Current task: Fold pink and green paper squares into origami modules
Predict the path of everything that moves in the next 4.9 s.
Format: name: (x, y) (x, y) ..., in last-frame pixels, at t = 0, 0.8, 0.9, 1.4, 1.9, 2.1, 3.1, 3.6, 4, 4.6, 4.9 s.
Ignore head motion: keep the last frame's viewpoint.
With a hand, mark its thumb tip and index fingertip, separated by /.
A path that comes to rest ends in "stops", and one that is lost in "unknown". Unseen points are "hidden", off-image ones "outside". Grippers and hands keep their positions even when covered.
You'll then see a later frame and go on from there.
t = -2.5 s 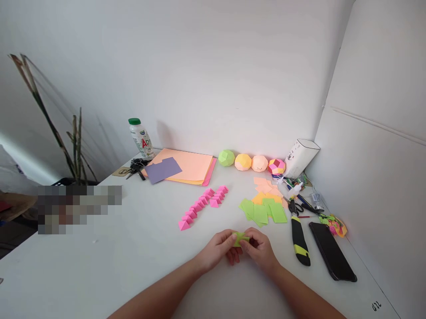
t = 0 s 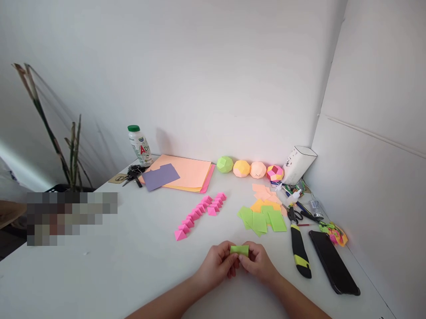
left hand: (239, 253)/(237, 260) (237, 249)/(237, 245) (237, 247)/(236, 243) (234, 241)/(230, 253) (233, 240)/(232, 250) (236, 248)/(234, 248) (239, 244)/(237, 249) (239, 243)/(235, 252) (242, 254)/(237, 251) (241, 250)/(237, 253) (240, 251)/(236, 253)
right hand: (238, 257)/(242, 259) (242, 253)/(246, 254) (243, 249)/(247, 251) (239, 251)/(242, 257) (238, 249)/(241, 258) (239, 249)/(238, 256) (237, 256)/(233, 259) (239, 250)/(236, 256) (240, 249)/(240, 256) stops

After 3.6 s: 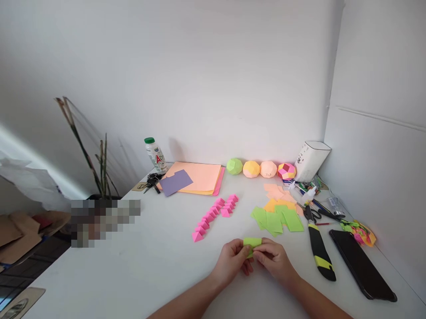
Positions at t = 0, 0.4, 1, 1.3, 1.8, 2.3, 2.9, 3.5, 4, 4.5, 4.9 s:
green paper square: (252, 245) (253, 244) (253, 245) (253, 245) (252, 243) (251, 246) (252, 246) (253, 255) (254, 257) (251, 252) (255, 245)
left hand: (254, 244)/(251, 253) (257, 255)/(252, 251) (256, 251)/(253, 253) (256, 251)/(252, 254) (256, 250)/(252, 254) (254, 247)/(250, 252) (255, 251)/(252, 256) (257, 257)/(251, 263) (254, 264)/(252, 266) (253, 256)/(250, 259) (250, 254)/(248, 256)
right hand: (255, 251)/(252, 257) (255, 249)/(256, 257) (256, 251)/(258, 257) (255, 251)/(258, 256) (256, 249)/(257, 248) (255, 248)/(257, 257) (255, 248)/(260, 257) (253, 257)/(258, 260) (259, 263)/(259, 263) (255, 253)/(256, 255) (255, 250)/(257, 255)

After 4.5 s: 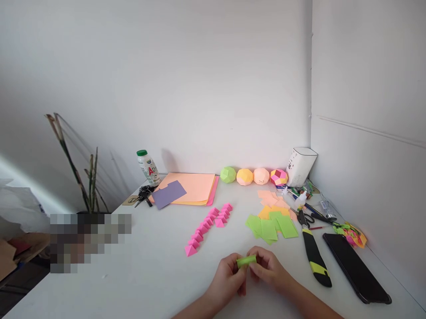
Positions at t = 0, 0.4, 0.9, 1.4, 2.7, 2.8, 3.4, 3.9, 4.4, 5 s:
green paper square: (246, 261) (250, 254) (245, 250) (246, 252) (250, 253) (250, 256) (245, 264) (247, 268) (252, 269) (244, 256)
left hand: (248, 266)/(245, 269) (245, 264)/(243, 267) (244, 252)/(232, 257) (241, 251)/(242, 250) (240, 248)/(238, 243) (243, 250)/(241, 243) (242, 251)/(241, 247) (245, 262)/(245, 249) (247, 253)/(247, 266) (242, 247)/(244, 259)
right hand: (250, 262)/(251, 264) (250, 259)/(253, 265) (251, 258)/(259, 261) (256, 256)/(248, 251) (252, 256)/(254, 260) (253, 258)/(252, 261) (249, 269)/(244, 263) (252, 260)/(245, 254) (255, 251)/(261, 265) (254, 268)/(248, 264)

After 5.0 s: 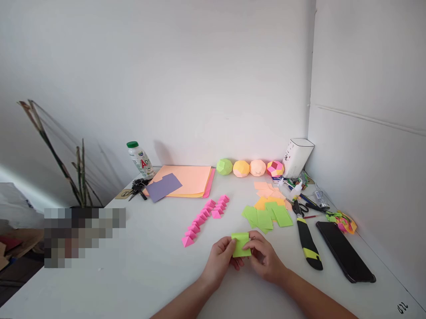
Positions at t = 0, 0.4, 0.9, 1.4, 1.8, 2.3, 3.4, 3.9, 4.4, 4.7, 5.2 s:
left hand: (239, 237)/(241, 248) (242, 240)/(242, 249) (247, 246)/(246, 249) (246, 244)/(245, 251) (246, 245)/(245, 252) (243, 243)/(243, 249) (246, 245)/(243, 253) (245, 245)/(243, 255) (247, 250)/(243, 257) (248, 252)/(243, 259) (250, 253)/(245, 261)
right hand: (250, 256)/(244, 253) (248, 253)/(246, 255) (249, 246)/(249, 250) (248, 247)/(249, 251) (249, 247)/(249, 252) (249, 243)/(250, 235) (247, 246)/(254, 257) (248, 246)/(254, 257) (247, 250)/(250, 257) (247, 257)/(250, 258) (253, 259)/(253, 258)

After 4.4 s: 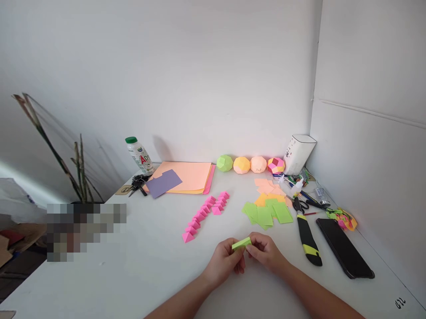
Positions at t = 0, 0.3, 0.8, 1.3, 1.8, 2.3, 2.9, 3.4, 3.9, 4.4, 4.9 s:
green paper square: (242, 244) (243, 247) (244, 248) (241, 242) (244, 245) (245, 247) (250, 240) (245, 241) (246, 237) (245, 238) (244, 245)
left hand: (247, 245)/(243, 253) (248, 248)/(243, 254) (250, 249)/(245, 256) (246, 241)/(241, 248) (249, 249)/(243, 250) (244, 254)/(244, 252) (243, 246)/(240, 247) (243, 236)/(234, 241) (243, 236)/(243, 233) (246, 238)/(245, 242) (248, 243)/(241, 246)
right hand: (247, 246)/(250, 253) (247, 253)/(250, 253) (253, 255)/(253, 253) (252, 244)/(253, 246) (245, 249)/(252, 252) (250, 250)/(255, 251) (253, 242)/(257, 246) (248, 247)/(256, 250) (254, 235)/(253, 234) (249, 241)/(245, 241) (247, 241)/(254, 250)

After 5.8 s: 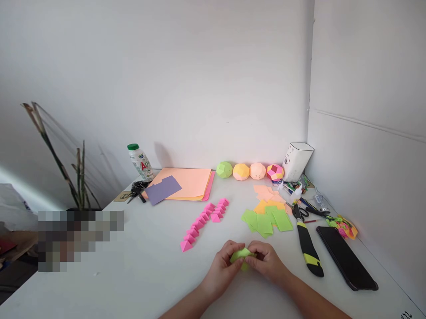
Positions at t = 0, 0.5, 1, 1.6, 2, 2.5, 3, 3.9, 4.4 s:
green paper square: (242, 258) (244, 257) (243, 260) (244, 258) (244, 260) (245, 263) (245, 264) (246, 269) (246, 264)
left hand: (245, 257)/(248, 247) (245, 256)/(250, 254) (245, 258)/(251, 261) (243, 255)/(244, 256) (246, 256)/(245, 251) (245, 252)/(243, 255) (245, 251)/(242, 256) (245, 252)/(239, 259) (237, 244)/(234, 251)
right hand: (244, 257)/(250, 262) (247, 254)/(249, 249) (246, 253)/(249, 255) (249, 249)/(250, 256) (247, 250)/(243, 253) (246, 253)/(243, 256) (245, 255)/(242, 255) (244, 257)/(241, 260) (245, 255)/(242, 257)

